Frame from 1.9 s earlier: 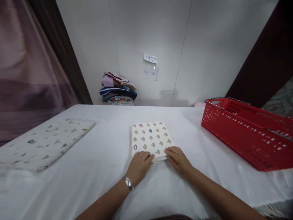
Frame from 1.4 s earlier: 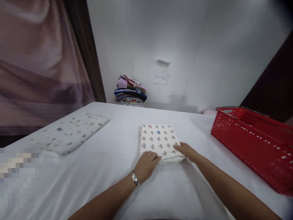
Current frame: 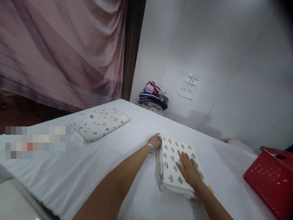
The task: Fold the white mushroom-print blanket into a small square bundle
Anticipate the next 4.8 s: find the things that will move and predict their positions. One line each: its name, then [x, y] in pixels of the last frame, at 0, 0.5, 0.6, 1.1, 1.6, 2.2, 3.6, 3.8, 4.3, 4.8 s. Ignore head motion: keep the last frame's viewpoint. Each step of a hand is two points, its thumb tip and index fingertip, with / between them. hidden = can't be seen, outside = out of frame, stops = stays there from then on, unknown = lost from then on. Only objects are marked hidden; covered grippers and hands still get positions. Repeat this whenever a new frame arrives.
white mushroom-print blanket: [180, 165] [180, 165] [181, 166] [179, 164] [179, 162] [179, 162] [181, 160] stops
left hand: [162, 142]/[160, 133] [160, 139]/[163, 137] [159, 139]/[163, 137] [175, 145]/[175, 140] [186, 171]/[182, 157] [192, 184]/[193, 169] [189, 179]/[192, 169] [198, 190]/[194, 172] [190, 171]/[190, 171] [196, 175]/[190, 176]

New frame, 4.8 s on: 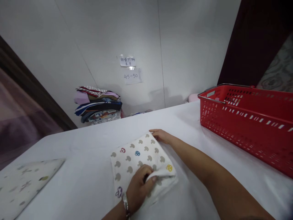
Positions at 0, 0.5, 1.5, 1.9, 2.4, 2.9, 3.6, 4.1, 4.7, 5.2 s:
white mushroom-print blanket: [142, 166] [142, 167] [144, 166] [148, 165] [146, 166] [140, 174] [137, 178] [136, 178] [135, 183] [136, 181]
left hand: [156, 177]/[153, 182] [140, 166]/[144, 162] [167, 207]/[163, 172] [137, 155]/[133, 145] [140, 156]/[135, 145] [125, 186]/[128, 177] [117, 214]/[120, 209] outside [117, 210]/[122, 207] [125, 200]/[124, 203]
right hand: [152, 137]/[148, 132] [151, 139]/[148, 132] [152, 137]/[149, 136] [153, 137]/[151, 138] [148, 156]/[148, 143] [150, 177]/[146, 172] [143, 206]/[138, 202] [137, 216]/[127, 205] [137, 202]/[138, 193] [136, 211]/[130, 200]

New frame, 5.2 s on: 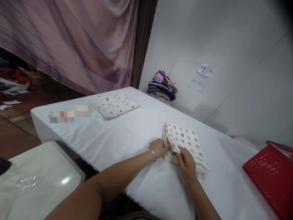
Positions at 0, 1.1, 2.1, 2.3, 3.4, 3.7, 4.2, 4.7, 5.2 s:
left hand: [169, 147]/[164, 148] [168, 124]/[168, 127] [169, 125]/[168, 128] [170, 126]/[169, 127] [170, 123]/[169, 125] [168, 123]/[169, 126] [172, 125]/[172, 128] [173, 126]/[172, 128] [167, 123]/[164, 121]
right hand: [178, 156]/[177, 148] [177, 127]/[176, 125] [171, 126]/[170, 122] [173, 124]/[172, 122] [191, 128]/[192, 132] [190, 128]/[191, 132] [190, 129]/[190, 133] [177, 122]/[176, 128] [173, 121]/[171, 126]

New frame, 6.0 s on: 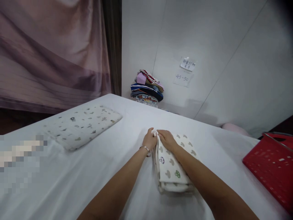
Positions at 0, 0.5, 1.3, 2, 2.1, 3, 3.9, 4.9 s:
left hand: [157, 137]/[153, 129] [157, 139]/[152, 131] [160, 144]/[153, 135] [159, 152]/[152, 141] [159, 152]/[152, 141] [157, 152]/[153, 143] [158, 148]/[154, 144] [161, 151]/[155, 144]
right hand: [159, 135]/[155, 132] [162, 138]/[159, 134] [178, 179]/[172, 170] [172, 198]/[168, 183] [171, 196]/[167, 177] [163, 152]/[161, 152] [170, 188]/[164, 176] [161, 142]/[160, 134]

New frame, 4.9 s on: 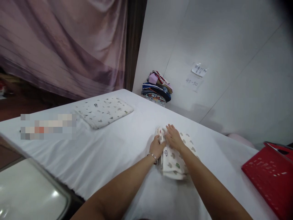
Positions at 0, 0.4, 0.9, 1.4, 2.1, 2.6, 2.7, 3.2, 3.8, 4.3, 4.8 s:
left hand: [165, 142]/[160, 136] [166, 144]/[161, 136] [167, 146]/[162, 138] [166, 145]/[161, 137] [180, 168]/[180, 164] [177, 172]/[177, 172] [177, 172]/[177, 173] [177, 169]/[179, 169] [178, 179]/[181, 172] [179, 173]/[178, 175] [165, 150]/[159, 141]
right hand: [166, 135]/[165, 129] [165, 135]/[164, 129] [164, 136]/[163, 130] [192, 154]/[193, 147] [205, 169]/[201, 161] [205, 172]/[199, 167] [205, 173]/[200, 168] [201, 175]/[195, 164] [205, 179]/[197, 170] [203, 169]/[201, 163] [200, 170]/[202, 161]

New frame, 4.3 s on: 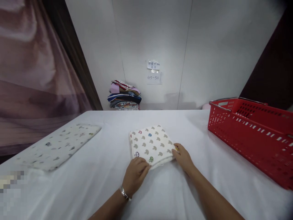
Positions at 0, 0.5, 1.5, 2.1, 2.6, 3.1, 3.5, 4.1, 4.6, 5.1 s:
white mushroom-print blanket: [152, 144] [152, 146] [146, 150] [145, 149] [145, 149] [144, 150] stops
left hand: [149, 166]/[150, 168] [138, 151]/[132, 145] [155, 164]/[156, 153] [156, 173]/[159, 157] [158, 176]/[159, 157] [159, 180]/[162, 162] [151, 190]/[154, 170] [118, 165]/[118, 165] [119, 164]/[119, 164] [119, 163]/[117, 165]
right hand: [174, 149]/[173, 145] [173, 151]/[175, 143] [175, 149]/[172, 146] [168, 137]/[165, 134] [169, 136]/[166, 134] [169, 134]/[166, 128] [150, 158]/[150, 151] [133, 172]/[131, 165] [135, 167]/[134, 167] [134, 169]/[134, 169]

